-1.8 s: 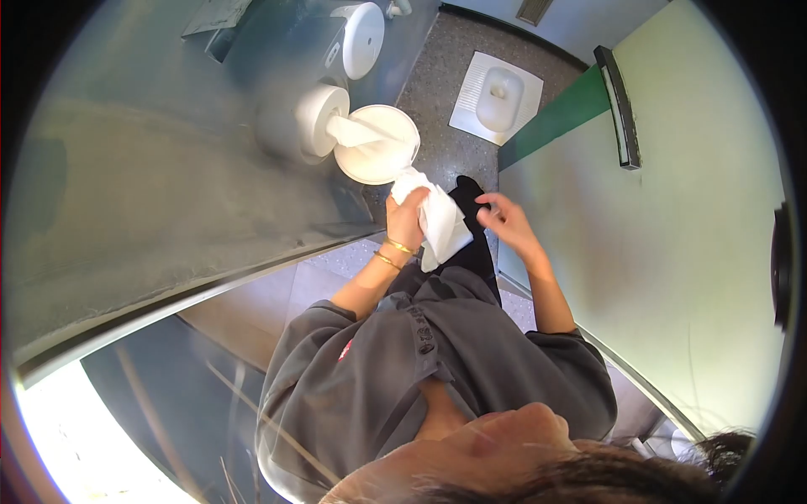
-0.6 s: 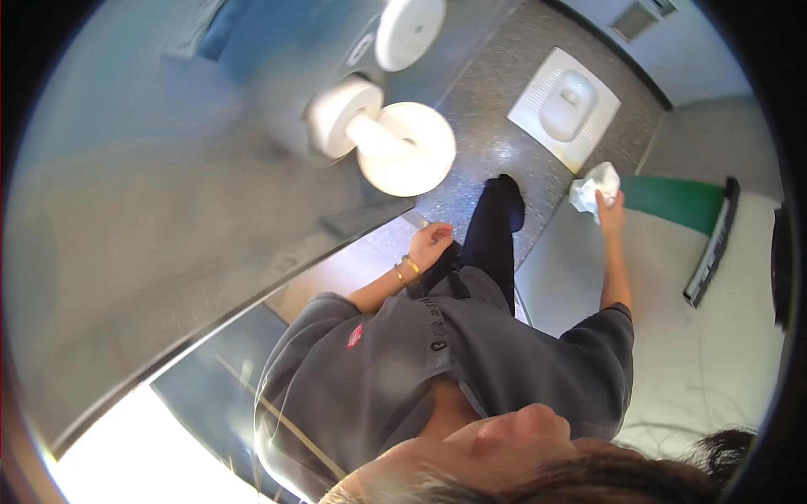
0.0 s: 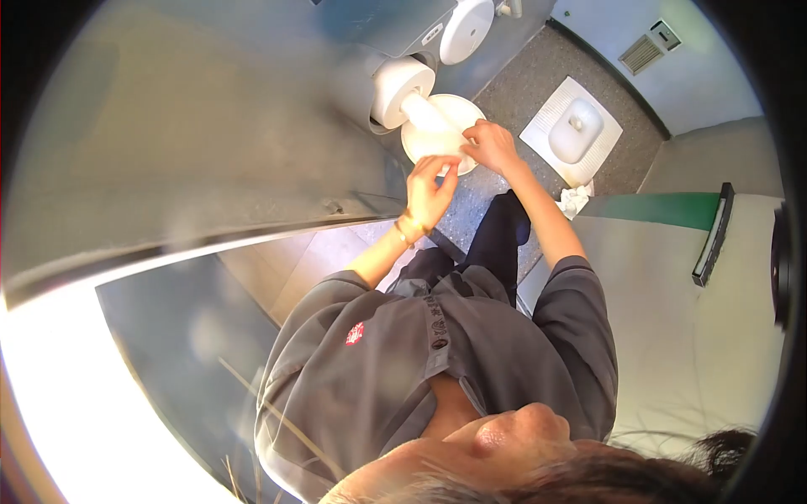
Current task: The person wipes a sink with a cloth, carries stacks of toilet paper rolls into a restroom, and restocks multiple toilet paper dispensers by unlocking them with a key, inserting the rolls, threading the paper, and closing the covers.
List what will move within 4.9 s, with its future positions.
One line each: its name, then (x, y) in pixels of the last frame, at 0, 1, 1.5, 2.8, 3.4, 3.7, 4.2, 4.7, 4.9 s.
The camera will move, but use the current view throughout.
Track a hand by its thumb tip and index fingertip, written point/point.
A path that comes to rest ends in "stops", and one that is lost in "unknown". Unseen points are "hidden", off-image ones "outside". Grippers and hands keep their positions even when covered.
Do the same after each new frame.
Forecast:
left hand: (452, 169)/(456, 159) (464, 103)/(470, 97) (468, 100)/(466, 93) (460, 125)/(461, 115) (449, 113)/(451, 105) (448, 113)/(449, 105) (448, 113)/(449, 106) (447, 119)/(447, 113) (448, 125)/(449, 121)
right hand: (469, 147)/(468, 137) (470, 131)/(464, 135) (467, 137)/(480, 132) (464, 118)/(465, 113) (456, 107)/(451, 109) (459, 107)/(457, 106) (452, 106)/(457, 105) (462, 108)/(465, 124) (483, 103)/(486, 126)

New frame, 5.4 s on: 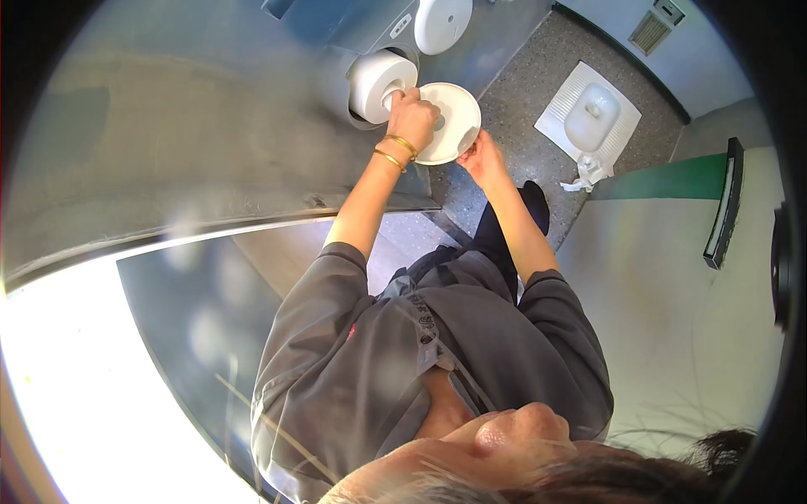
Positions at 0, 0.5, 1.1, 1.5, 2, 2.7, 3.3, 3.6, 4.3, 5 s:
round white dispenser cover: (443, 123) (438, 123) (440, 123) (444, 125) (438, 122) (385, 82) (396, 81) stops
small torn piece of toilet paper: hidden hidden hidden hidden (465, 156) (395, 121) (391, 243) (379, 252) (363, 287) (467, 222)
left hand: (430, 120)/(435, 117) (428, 165)/(438, 173) (423, 153)/(437, 155) (426, 154)/(439, 157) (428, 158)/(440, 161) (349, 124)/(385, 113) (397, 221)/(407, 222) (386, 238)/(389, 224) (377, 254)/(381, 256) (450, 184)/(471, 203)
right hand: (477, 129)/(465, 133) (450, 120)/(441, 118) (460, 114)/(453, 109) (464, 123)/(462, 122) (462, 140)/(459, 135) (373, 108)/(387, 127) (405, 89)/(403, 98) (568, 177)/(563, 182) (433, 240)/(427, 239) (538, 197)/(538, 193)

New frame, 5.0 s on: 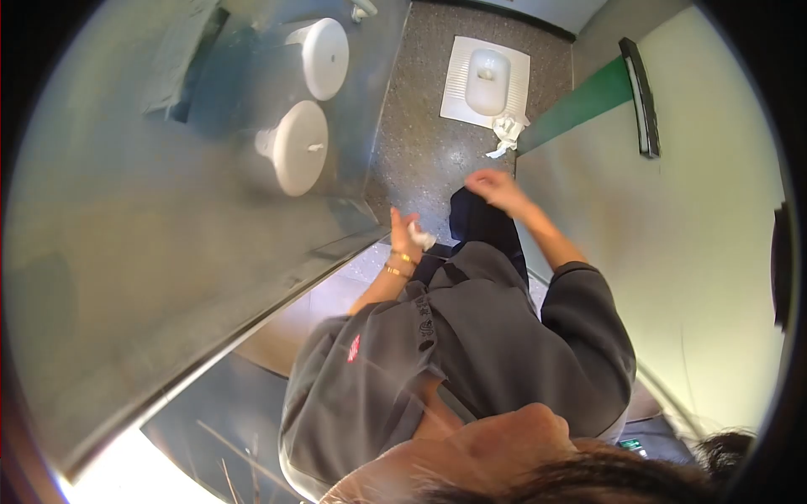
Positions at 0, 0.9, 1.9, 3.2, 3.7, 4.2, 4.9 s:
small torn piece of toilet paper: (421, 236) (498, 38) (498, 38) (498, 38) hidden hidden hidden
pale stall door with green stripe and black handle: (656, 220) (656, 220) (693, 202) (702, 220) (691, 225) (686, 232) (697, 236)
left hand: (392, 209)/(417, 216) (429, 145)/(438, 153) (406, 77)/(414, 86) (411, 89)/(418, 96) (400, 99)/(408, 107) (408, 94)/(415, 103) (427, 89)/(433, 96)
right hand: (471, 185)/(470, 181) (575, 53)/(574, 52) (622, 50)/(621, 47) (641, 66)/(643, 71) (649, 78)/(650, 84) (657, 90)/(657, 94) (654, 84)/(654, 90)

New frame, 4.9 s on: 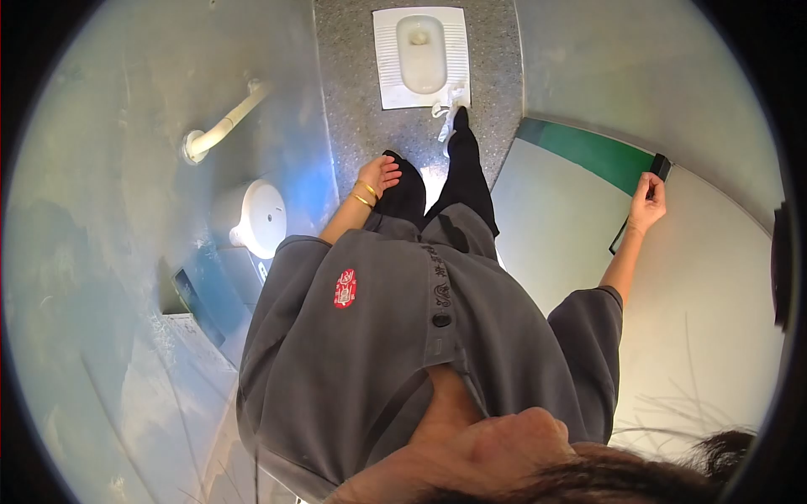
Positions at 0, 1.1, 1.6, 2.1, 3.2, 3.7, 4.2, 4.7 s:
pale stall door with green stripe and black handle: (656, 271) (548, 154) (548, 154) (548, 154) hidden hidden hidden hidden
left hand: (384, 157)/(392, 159) (406, 115)/(411, 118) (432, 145)/(437, 152) (401, 112)/(402, 121) (404, 83)/(406, 91) (392, 77)/(396, 84) (377, 63)/(383, 68) (396, 86)/(403, 89)

